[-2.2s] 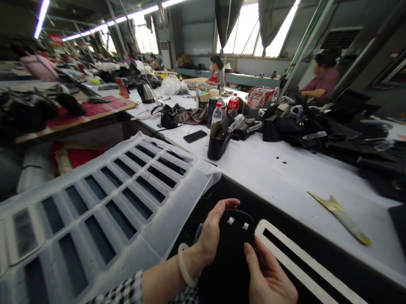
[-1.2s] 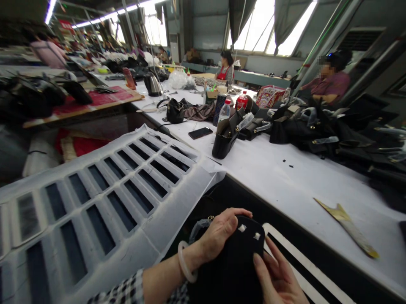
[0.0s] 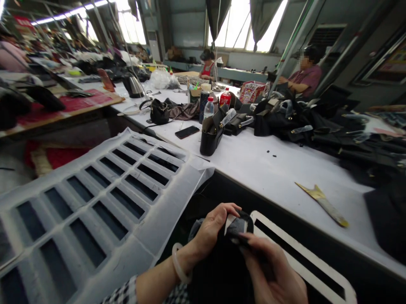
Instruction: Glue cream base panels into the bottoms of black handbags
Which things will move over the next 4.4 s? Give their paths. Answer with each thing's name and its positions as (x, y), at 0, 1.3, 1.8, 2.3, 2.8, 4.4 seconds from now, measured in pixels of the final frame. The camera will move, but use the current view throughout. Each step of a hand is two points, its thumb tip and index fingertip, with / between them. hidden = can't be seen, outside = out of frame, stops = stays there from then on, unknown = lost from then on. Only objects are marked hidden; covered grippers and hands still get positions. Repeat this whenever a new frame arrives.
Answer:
black handbag with studded base: (222, 266) (223, 251) (231, 247) (233, 249) (231, 257) (241, 243)
left hand: (224, 207)/(238, 217) (225, 207)/(232, 204) (230, 239)/(225, 210) (227, 229)/(236, 224) (229, 224)/(238, 218) (232, 271)/(229, 221)
right hand: (246, 242)/(245, 232) (237, 221)/(243, 224) (240, 229)/(251, 220) (241, 225)/(251, 215) (235, 231)/(239, 204) (240, 259)/(259, 235)

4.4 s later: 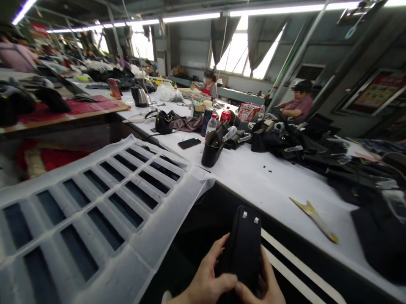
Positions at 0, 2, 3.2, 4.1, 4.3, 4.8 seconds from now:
black handbag with studded base: (243, 253) (244, 273) (239, 293) (240, 296) (231, 292) (236, 284)
left hand: (236, 281)/(231, 231) (238, 225)/(251, 226) (257, 243)/(265, 241) (261, 255)/(268, 242) (249, 241)/(255, 231) (237, 220)/(256, 229)

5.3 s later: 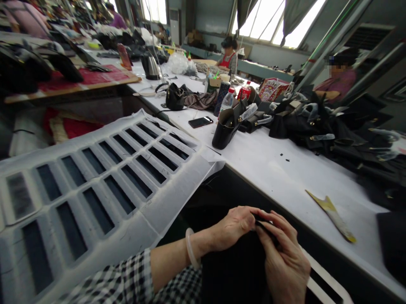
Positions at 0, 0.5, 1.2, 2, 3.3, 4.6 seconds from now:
black handbag with studded base: (236, 266) (246, 262) (250, 257) (249, 253) (240, 249) (242, 250)
left hand: (256, 217)/(267, 215) (256, 225)/(262, 217) (252, 226)/(253, 210) (252, 227)/(245, 209) (256, 220)/(260, 221) (259, 221)/(263, 223)
right hand: (259, 228)/(258, 223) (280, 249)/(276, 239) (268, 242)/(269, 240) (271, 238)/(273, 232) (271, 236)/(266, 241) (267, 233)/(265, 241)

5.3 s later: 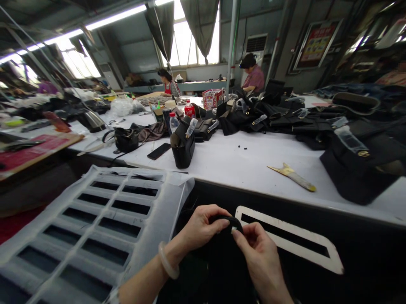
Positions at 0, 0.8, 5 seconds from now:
black handbag with studded base: (223, 263) (232, 256) (306, 159)
left hand: (228, 221)/(232, 218) (220, 240)/(216, 221) (210, 195)/(212, 193)
right hand: (233, 227)/(239, 234) (232, 244)/(242, 233) (308, 176)/(315, 171)

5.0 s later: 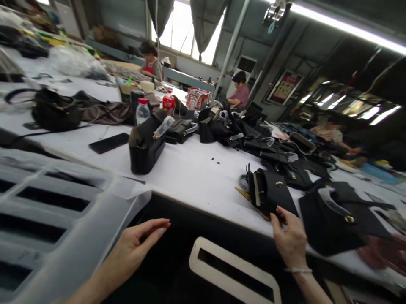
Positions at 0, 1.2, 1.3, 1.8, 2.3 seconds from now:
black handbag with studded base: (271, 193) (221, 144) (216, 139) (148, 138) (142, 141)
left hand: (166, 228)/(170, 221) (167, 178)/(170, 174) (161, 175)/(160, 167) (157, 173)/(146, 160) (194, 187)/(200, 175)

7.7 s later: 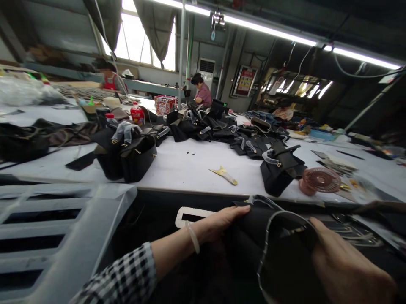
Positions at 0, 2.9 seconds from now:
cream slotted base panel: (193, 218) (210, 216)
black handbag with open bottom: (270, 253) (210, 237)
left hand: (249, 208)/(252, 216) (182, 213)/(171, 228)
right hand: (314, 244)/(305, 220) (241, 228)/(241, 242)

